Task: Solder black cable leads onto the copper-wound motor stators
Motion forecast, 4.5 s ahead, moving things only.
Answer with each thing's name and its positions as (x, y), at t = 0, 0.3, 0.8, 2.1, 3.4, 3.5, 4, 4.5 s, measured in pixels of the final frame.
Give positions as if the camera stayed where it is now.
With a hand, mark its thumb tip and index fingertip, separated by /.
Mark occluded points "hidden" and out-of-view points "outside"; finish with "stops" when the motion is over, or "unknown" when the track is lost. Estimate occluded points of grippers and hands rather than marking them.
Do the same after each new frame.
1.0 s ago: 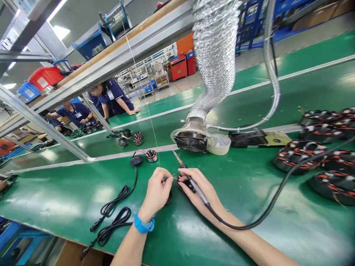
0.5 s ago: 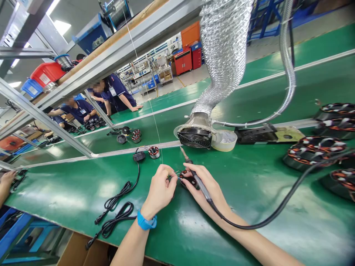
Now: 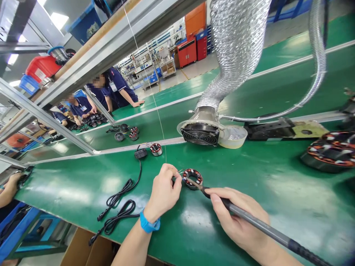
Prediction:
soldering iron: (239, 211) (235, 209) (241, 200) (243, 206) (205, 184) (203, 183) (209, 176) (209, 176)
copper-wound motor stator: (192, 179) (192, 179) (192, 179) (192, 179) (193, 179) (192, 178) (202, 177) (205, 177)
left hand: (179, 177)/(180, 180) (177, 176)/(179, 180) (178, 176)/(179, 180) (178, 175)/(179, 179) (177, 175)/(179, 179) (178, 175)/(179, 179) (176, 182)/(173, 179) (189, 182)/(178, 181)
right hand: (214, 192)/(209, 194) (212, 190)/(205, 191) (214, 184)/(209, 186) (215, 187)/(209, 187) (194, 184)/(192, 165) (191, 183)/(190, 164) (199, 180)/(193, 162) (201, 181)/(194, 163)

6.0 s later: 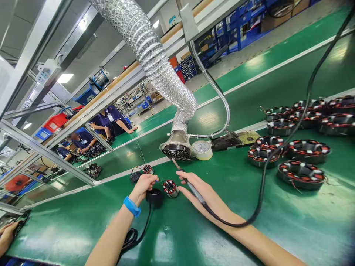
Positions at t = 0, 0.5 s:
soldering iron: (191, 187) (293, 117)
copper-wound motor stator: (170, 188) (156, 181)
black motor housing with power cable: (155, 197) (144, 186)
left hand: (162, 174)/(158, 181) (152, 171)/(150, 171)
right hand: (182, 187)/(177, 175) (265, 119)/(255, 127)

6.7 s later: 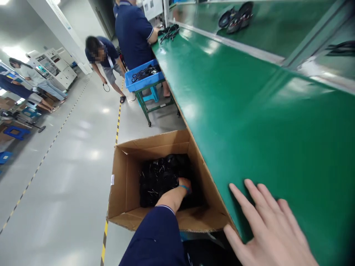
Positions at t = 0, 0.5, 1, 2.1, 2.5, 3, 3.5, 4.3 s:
bundle of black cables with motor housings: (169, 181) (157, 182) hidden hidden hidden hidden hidden hidden
left hand: (198, 192)/(196, 188) (153, 178)/(153, 173) unknown
right hand: (229, 219)/(232, 184) (233, 225)/(233, 194) outside unknown

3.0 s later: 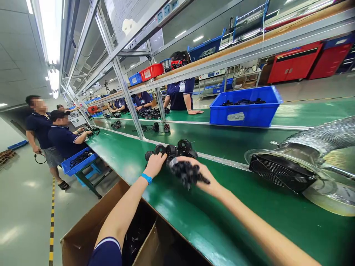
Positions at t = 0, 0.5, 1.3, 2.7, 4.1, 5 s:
bundle of black cables with motor housings: (179, 163) (174, 189) (198, 188) (195, 180) (193, 185) (184, 172)
left hand: (161, 159)/(166, 154) (154, 175)/(159, 166) (189, 200)/(189, 198) (171, 162)/(166, 160) (178, 152)/(173, 148) (157, 210)/(159, 209)
right hand: (183, 170)/(178, 160) (187, 189)/(183, 184) (193, 164)/(193, 155) (175, 165)/(169, 157) (205, 157)/(204, 150) (166, 194)/(160, 170)

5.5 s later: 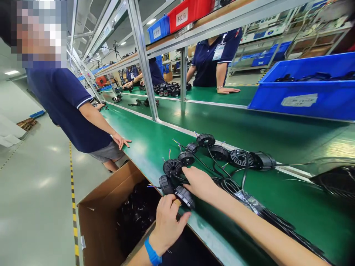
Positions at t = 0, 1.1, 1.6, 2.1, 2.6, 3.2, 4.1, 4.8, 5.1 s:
bundle of black cables with motor housings: (219, 180) (217, 176) (217, 165) (226, 190) (226, 185) (213, 177) hidden (201, 172) (204, 177)
small blue parts bin: outside outside outside outside outside outside outside outside (219, 8)
left hand: (188, 212)/(183, 202) (182, 208)/(185, 207) (176, 194)/(180, 192) (177, 142)/(177, 141) (189, 208)/(193, 185) (202, 154)/(203, 146) outside outside (195, 28)/(191, 25)
right hand: (186, 185)/(183, 177) (188, 168)/(187, 171) (202, 159)/(204, 149) (187, 196)/(180, 192) (198, 186)/(186, 173) (206, 157)/(205, 146) unknown

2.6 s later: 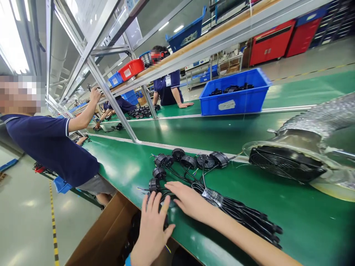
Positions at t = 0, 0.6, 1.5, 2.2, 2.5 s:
bundle of black cables with motor housings: (197, 188) (187, 184) hidden (180, 182) (184, 186)
small blue parts bin: (186, 35) (186, 35) (179, 35) (156, 49) (138, 81)
left hand: (174, 223)/(170, 198) (170, 166)/(171, 159) (163, 41)/(163, 46) (148, 51)/(148, 50) (130, 88)/(129, 86)
right hand: (177, 197)/(165, 187) (179, 167)/(176, 157) unknown

